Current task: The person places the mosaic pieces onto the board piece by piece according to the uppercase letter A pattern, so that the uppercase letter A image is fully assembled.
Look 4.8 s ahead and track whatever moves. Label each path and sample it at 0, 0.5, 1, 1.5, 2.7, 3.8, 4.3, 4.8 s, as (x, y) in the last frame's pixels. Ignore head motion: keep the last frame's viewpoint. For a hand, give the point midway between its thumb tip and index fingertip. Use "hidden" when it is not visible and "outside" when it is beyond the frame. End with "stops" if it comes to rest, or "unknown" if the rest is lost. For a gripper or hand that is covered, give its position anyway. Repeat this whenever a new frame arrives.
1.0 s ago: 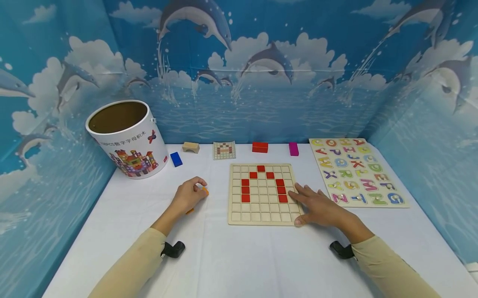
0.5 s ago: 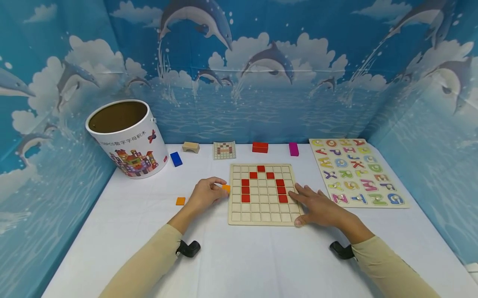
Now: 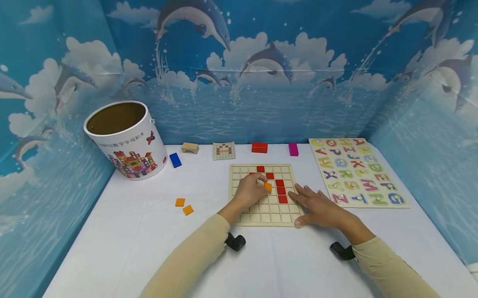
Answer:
orange square mosaic tile: (180, 202) (180, 202) (180, 202) (180, 202) (229, 189) (263, 191) stops
left hand: (276, 187) (279, 191) (229, 183) (186, 200) (237, 189) (259, 191) (196, 200) (198, 208)

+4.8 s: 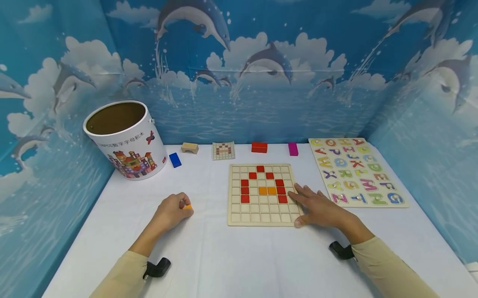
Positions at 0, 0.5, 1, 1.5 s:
orange square mosaic tile: (187, 207) (193, 198) (209, 194) (249, 189)
left hand: (197, 208) (204, 198) (222, 193) (259, 190)

